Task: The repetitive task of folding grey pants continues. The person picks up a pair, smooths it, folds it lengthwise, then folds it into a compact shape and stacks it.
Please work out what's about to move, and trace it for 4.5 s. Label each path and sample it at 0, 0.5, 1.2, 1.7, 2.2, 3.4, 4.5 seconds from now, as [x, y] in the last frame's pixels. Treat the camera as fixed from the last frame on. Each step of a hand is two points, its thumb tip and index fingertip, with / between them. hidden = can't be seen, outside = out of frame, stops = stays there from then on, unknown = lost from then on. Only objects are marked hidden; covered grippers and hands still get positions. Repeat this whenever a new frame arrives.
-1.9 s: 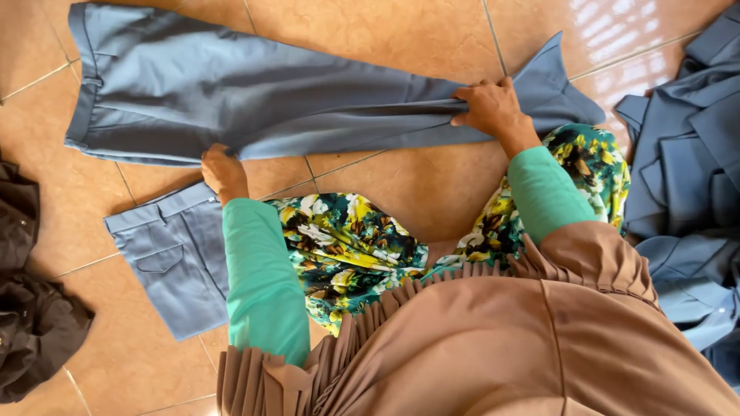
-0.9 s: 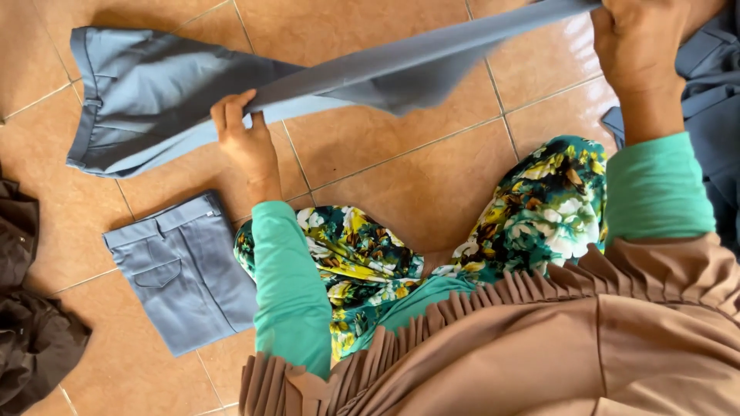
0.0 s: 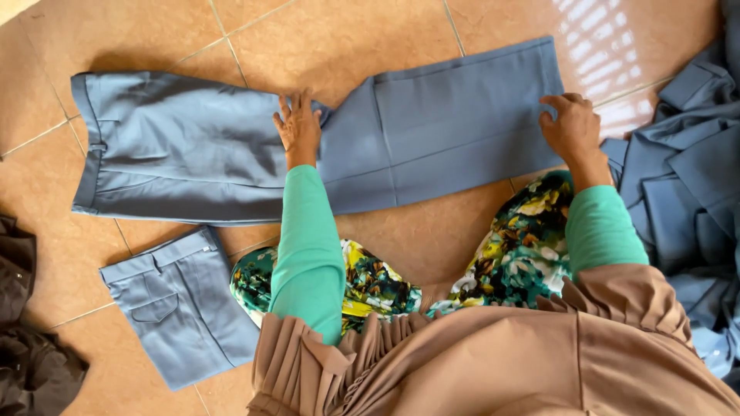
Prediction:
grey pants: [330, 150] [311, 161] [295, 175] [295, 184] [307, 177] [289, 172] [286, 171]
left hand: [317, 112]/[308, 89] [270, 130]/[254, 123] [251, 126]/[253, 130] [305, 132]/[300, 133] [306, 116]/[301, 121] [349, 151]/[331, 134] [385, 148]/[374, 127]
right hand: [546, 115]/[542, 100] [529, 112]/[532, 94] [487, 119]/[496, 87] [491, 95]/[498, 86] [493, 77]/[497, 57] [511, 136]/[531, 114] [445, 139]/[455, 112]

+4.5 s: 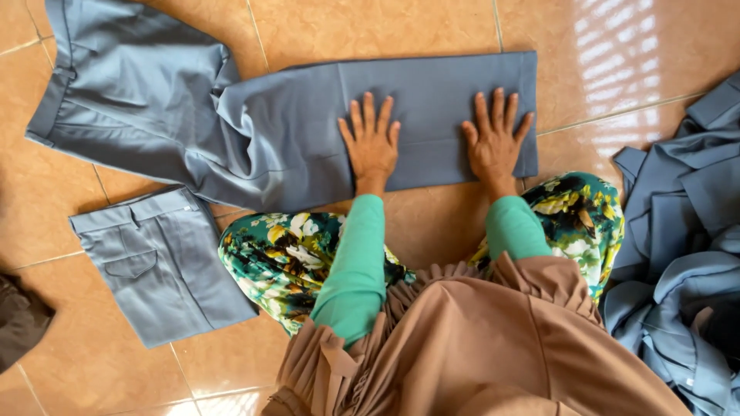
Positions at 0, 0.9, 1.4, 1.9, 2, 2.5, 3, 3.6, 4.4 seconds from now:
grey pants: [289, 133] [295, 131] [412, 104] [363, 103] [354, 95] [350, 95] [354, 100] [355, 103] [381, 125]
left hand: [398, 123]/[389, 97] [398, 149]/[380, 126] [508, 140]/[495, 109] [403, 105]/[429, 102] [352, 106]/[383, 106] [377, 119]/[356, 87] [430, 127]/[418, 97] [383, 173]/[355, 145] [365, 146]/[389, 129]
right hand: [464, 122]/[479, 94] [504, 121]/[527, 111] [686, 110]/[703, 62] [439, 110]/[455, 67] [392, 123]/[409, 78] [430, 125]/[429, 107] [483, 109]/[507, 86] [501, 148]/[529, 119] [388, 136]/[411, 75]

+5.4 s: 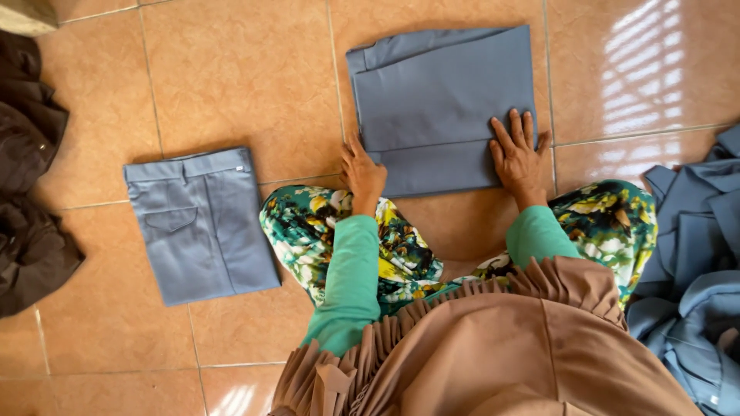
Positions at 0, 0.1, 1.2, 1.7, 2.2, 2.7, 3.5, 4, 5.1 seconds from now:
grey pants: [442, 110] [441, 109] [446, 106] [445, 111] [445, 116] [448, 127] [421, 107] [427, 110] [430, 115]
left hand: [378, 166]/[353, 135] [406, 158]/[396, 121] [409, 91]/[388, 67] [395, 92]/[380, 69] [380, 152]/[351, 143] [402, 151]/[383, 154] [452, 145]/[446, 124] [452, 161]/[448, 133] [361, 88]/[350, 79]
right hand: [490, 143]/[491, 120] [486, 139]/[489, 115] [481, 71]/[498, 48] [483, 58]/[493, 34] [449, 189]/[473, 141] [464, 203]/[466, 149] [471, 161]/[479, 150] [473, 147]/[489, 120] [508, 91]/[515, 85]

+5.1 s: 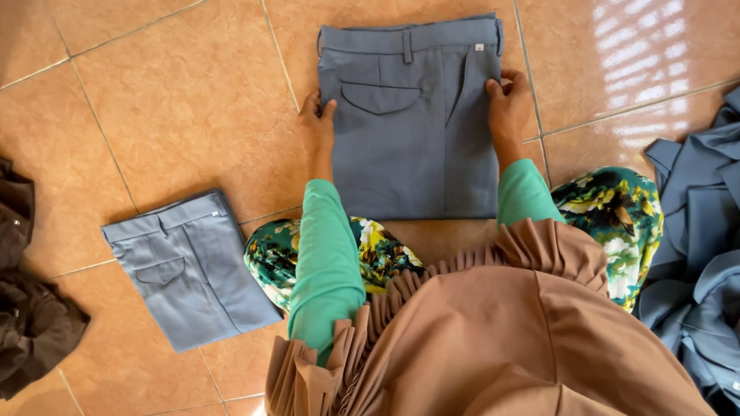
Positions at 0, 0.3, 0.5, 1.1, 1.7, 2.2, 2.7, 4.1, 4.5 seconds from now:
grey pants: [410, 119] [417, 121] [422, 120] [351, 139] [190, 272] [188, 272] [181, 276] [194, 271] [194, 271]
left hand: [332, 100]/[318, 91] [360, 127]/[330, 122] [364, 125]/[336, 122] [291, 112]/[263, 110] [146, 279]/[135, 288] [156, 283]/[94, 291] [220, 240]/[192, 242] [454, 138]/[438, 113] [635, 163]/[640, 132]
right hand: [492, 81]/[499, 73] [480, 109]/[509, 90] [477, 116]/[502, 109] [400, 115]/[409, 94] [229, 255]/[238, 234] [238, 259]/[228, 217] [220, 242]/[198, 217] [477, 138]/[499, 106] [640, 170]/[680, 151]

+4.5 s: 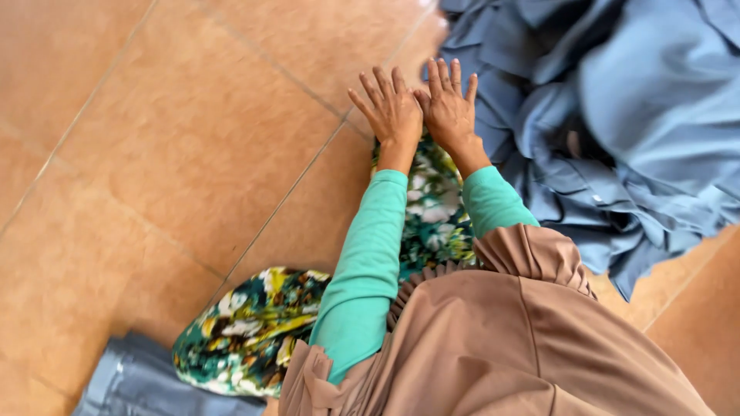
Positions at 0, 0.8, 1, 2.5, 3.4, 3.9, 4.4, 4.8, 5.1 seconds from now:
grey pants: hidden [627, 97] [616, 101] [455, 90] [309, 118] [273, 142] [261, 149] [222, 182] [215, 186]
left hand: [410, 91]/[395, 68] [544, 80]/[531, 67] [475, 86]/[479, 73] [206, 96]/[242, 100] [137, 249]/[154, 259] [174, 275]/[189, 273] [215, 233]/[236, 229] [139, 298]/[158, 279] [216, 246]/[240, 245]
right hand: [417, 93]/[432, 62] [564, 86]/[631, 57] [502, 90]/[545, 51] [301, 139]/[294, 119] [272, 203]/[268, 205] [259, 216]/[261, 215] [281, 198]/[279, 201] [297, 184]/[299, 188] [286, 179]/[287, 182]

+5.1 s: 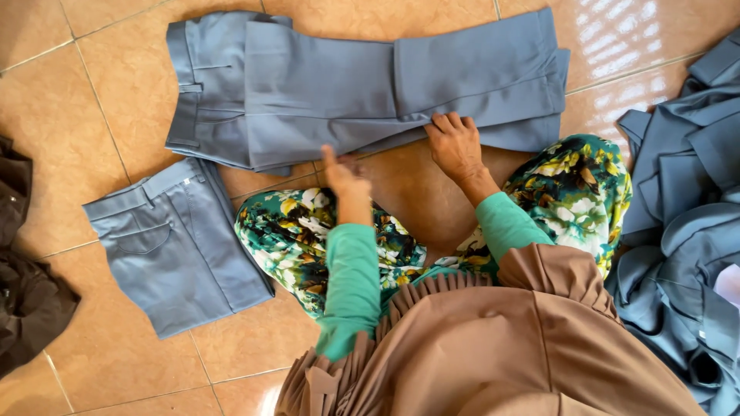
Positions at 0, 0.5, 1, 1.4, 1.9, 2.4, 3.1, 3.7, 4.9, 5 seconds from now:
grey pants: [370, 92] [343, 90] [336, 97] [334, 97] [336, 97] [343, 97] [345, 102] [431, 89] [357, 86] [355, 85]
left hand: [325, 144]/[338, 157] [298, 112]/[288, 113] [310, 127]/[297, 138] [306, 131]/[299, 141] [311, 135]/[306, 144] [415, 114]/[413, 90] [388, 113]/[373, 91] [479, 106]/[464, 85] [420, 101]/[410, 73] [419, 103]/[409, 76]
right hand: [433, 129]/[430, 131] [451, 138]/[442, 128] [473, 99]/[498, 85] [478, 114]/[491, 114] [486, 116]/[504, 111] [419, 102]/[421, 79] [496, 116]/[549, 91] [656, 8]/outside [430, 89]/[440, 61] [480, 75]/[497, 49]

